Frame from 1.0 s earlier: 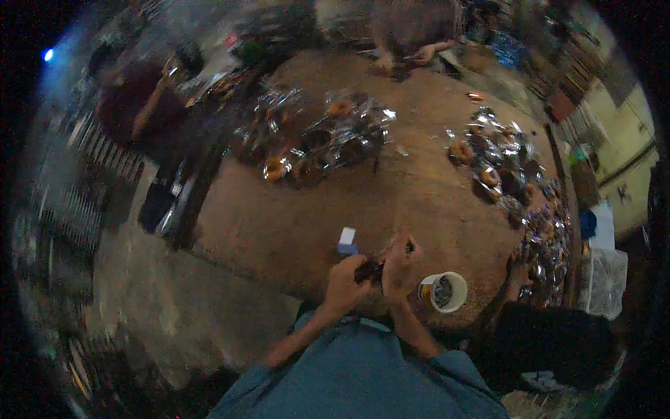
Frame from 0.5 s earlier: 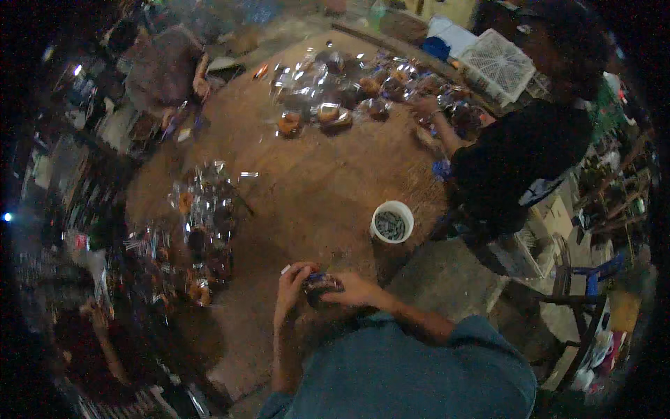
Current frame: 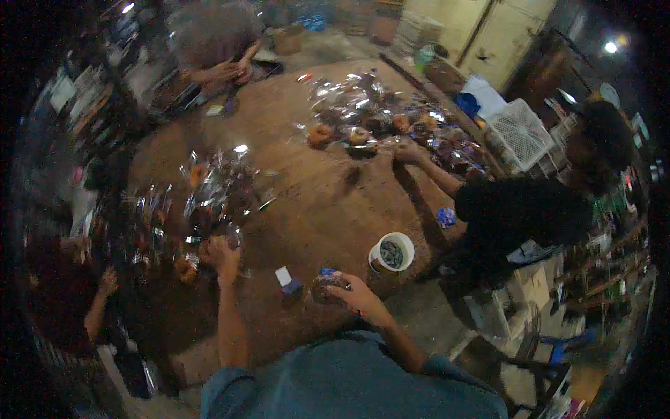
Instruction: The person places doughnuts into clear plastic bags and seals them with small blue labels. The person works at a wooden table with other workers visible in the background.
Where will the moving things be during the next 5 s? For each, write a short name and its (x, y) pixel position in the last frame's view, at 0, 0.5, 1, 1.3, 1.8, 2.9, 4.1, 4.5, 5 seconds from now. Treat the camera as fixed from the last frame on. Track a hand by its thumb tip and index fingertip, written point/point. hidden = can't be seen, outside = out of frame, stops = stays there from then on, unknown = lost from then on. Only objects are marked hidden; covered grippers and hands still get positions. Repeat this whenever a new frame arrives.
bagged chocolate doughnut: (328, 288) (406, 141) stops
bagged chocolate doughnut: (227, 239) (289, 317) (313, 296) (308, 298) (305, 292) (323, 283) (270, 324) (297, 328) (298, 312)
small metal stapler: (359, 240) (368, 235) hidden hidden hidden hidden hidden (294, 265) (311, 296)
left hand: (237, 251)/(220, 237) (281, 311)/(268, 304) (287, 288)/(284, 288) (292, 277)/(293, 268) (297, 284)/(297, 280) (312, 287)/(307, 279) (255, 317)/(254, 314) (283, 316)/(278, 308) (284, 305)/(282, 299)
right hand: (330, 292)/(328, 283) (375, 202)/(364, 206) (313, 274)/(317, 260) (303, 290)/(300, 273) (306, 281)/(302, 271) (320, 278)/(319, 273) (289, 274)/(280, 262) (289, 276)/(286, 268) (295, 298)/(291, 291)

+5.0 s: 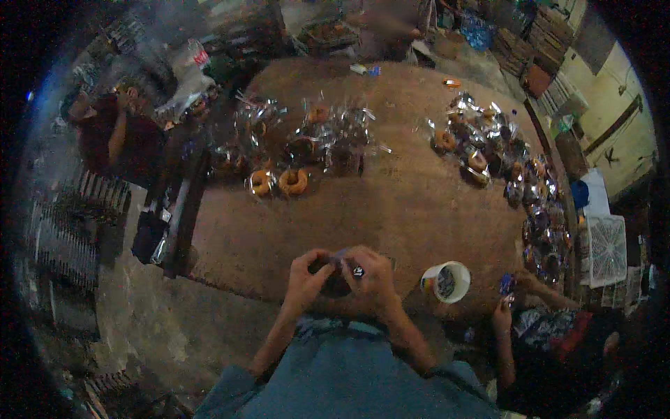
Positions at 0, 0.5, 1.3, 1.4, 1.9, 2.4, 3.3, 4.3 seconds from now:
bagged chocolate doughnut: (335, 280) (323, 274) (340, 260) (347, 252) (514, 219) stops
bagged golden doughnut: (444, 141) (444, 141) (444, 141) (444, 141) (444, 141) (424, 172) (308, 272) (358, 284)
small metal stapler: (358, 272) (339, 260) (383, 247) (386, 242) (418, 297) (419, 274) (346, 271) (415, 260)
small blue label: (339, 259) (325, 260) (430, 236) (441, 233) (485, 221) hidden hidden hidden
left hand: (328, 266)/(330, 260) (310, 255)/(315, 250) (345, 257)/(349, 248) (356, 254)/(359, 246) (442, 161)/(444, 150) (426, 169)/(421, 160) (308, 258)/(312, 246) (361, 265)/(363, 271)
right hand: (344, 265)/(345, 256) (322, 258)/(326, 253) (377, 228)/(367, 241) (386, 225)/(375, 237) (407, 279)/(399, 280) (406, 258)/(406, 256) (325, 266)/(332, 255) (397, 247)/(397, 249)

